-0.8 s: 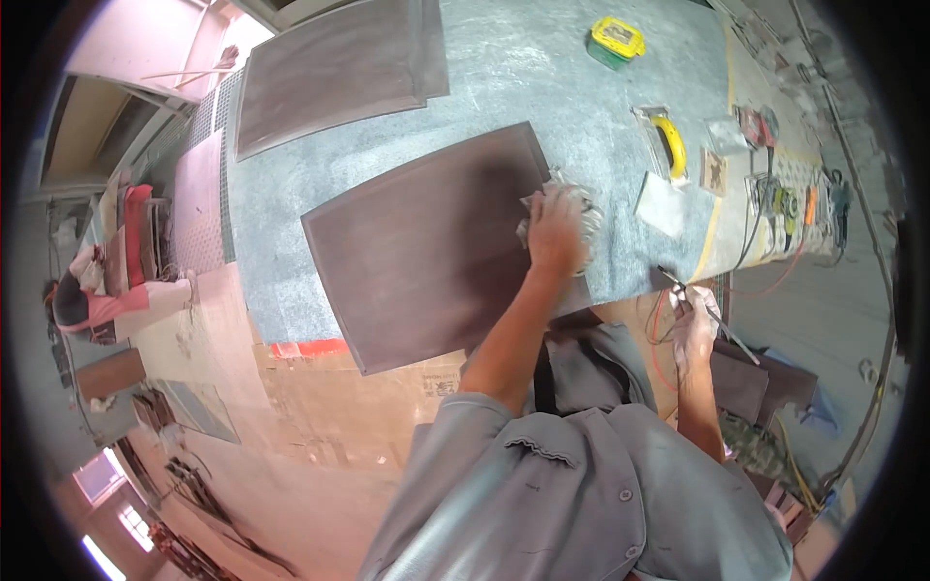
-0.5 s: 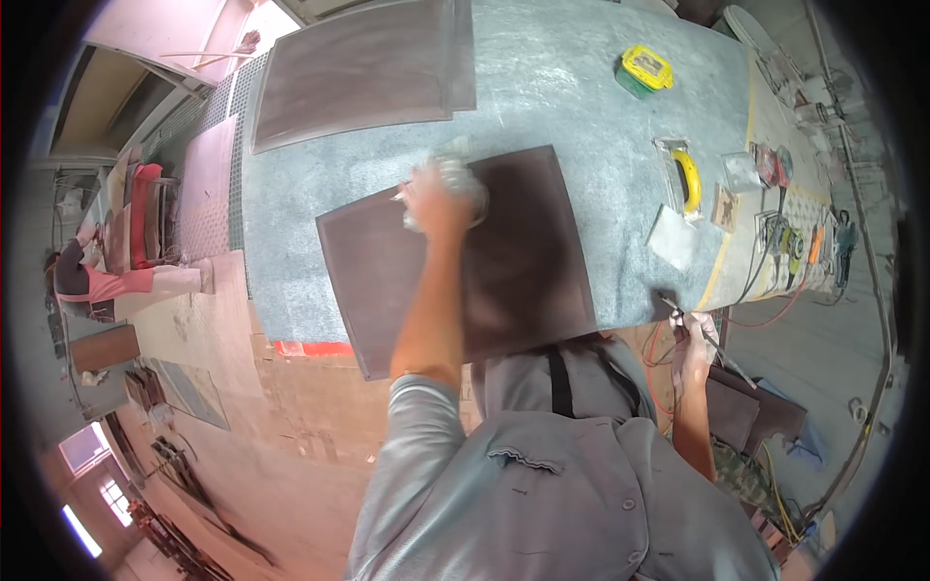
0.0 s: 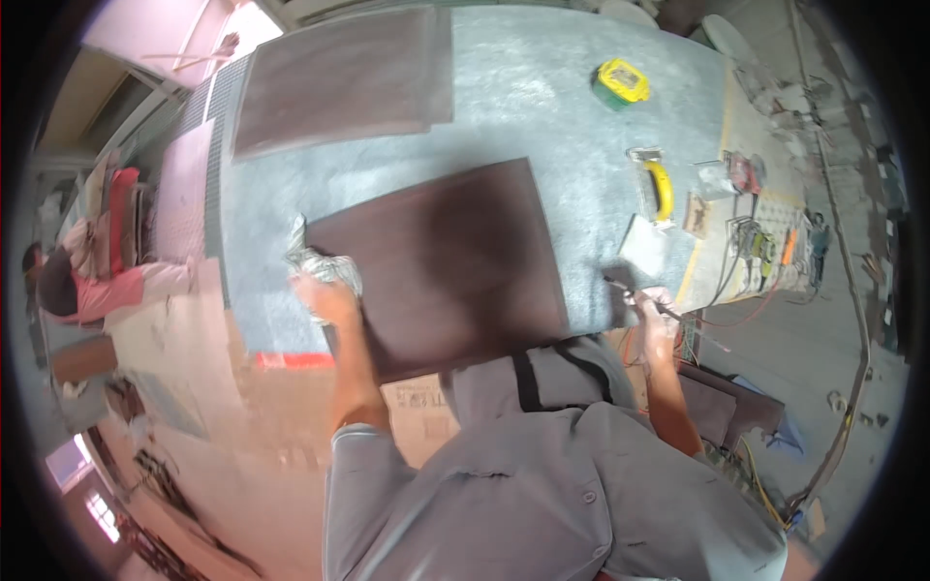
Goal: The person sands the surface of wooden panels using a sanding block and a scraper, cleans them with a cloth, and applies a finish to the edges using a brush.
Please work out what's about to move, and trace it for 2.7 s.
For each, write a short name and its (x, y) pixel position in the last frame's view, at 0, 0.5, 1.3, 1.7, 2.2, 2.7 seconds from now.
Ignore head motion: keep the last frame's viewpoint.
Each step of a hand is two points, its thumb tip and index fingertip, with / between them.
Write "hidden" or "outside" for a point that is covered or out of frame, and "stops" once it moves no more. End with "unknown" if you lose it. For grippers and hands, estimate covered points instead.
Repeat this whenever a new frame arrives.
crumpled grey-white cloth: (323, 266) (561, 254) (616, 252) (702, 109) (678, 105) (678, 105)
air blow gun with hose: (634, 295) (676, 261) (730, 221) (747, 125) (703, 135) (705, 152)
left hand: (335, 277)/(306, 266) (564, 289)/(564, 260) (588, 243)/(590, 236) (619, 242)/(609, 234) (483, 430)/(495, 426) (396, 369)/(408, 355)
right hand: (640, 296)/(643, 298) (670, 253)/(672, 255) (674, 271)/(677, 221) (702, 141)/(709, 116) (695, 149)/(688, 127) (625, 287)/(618, 275)

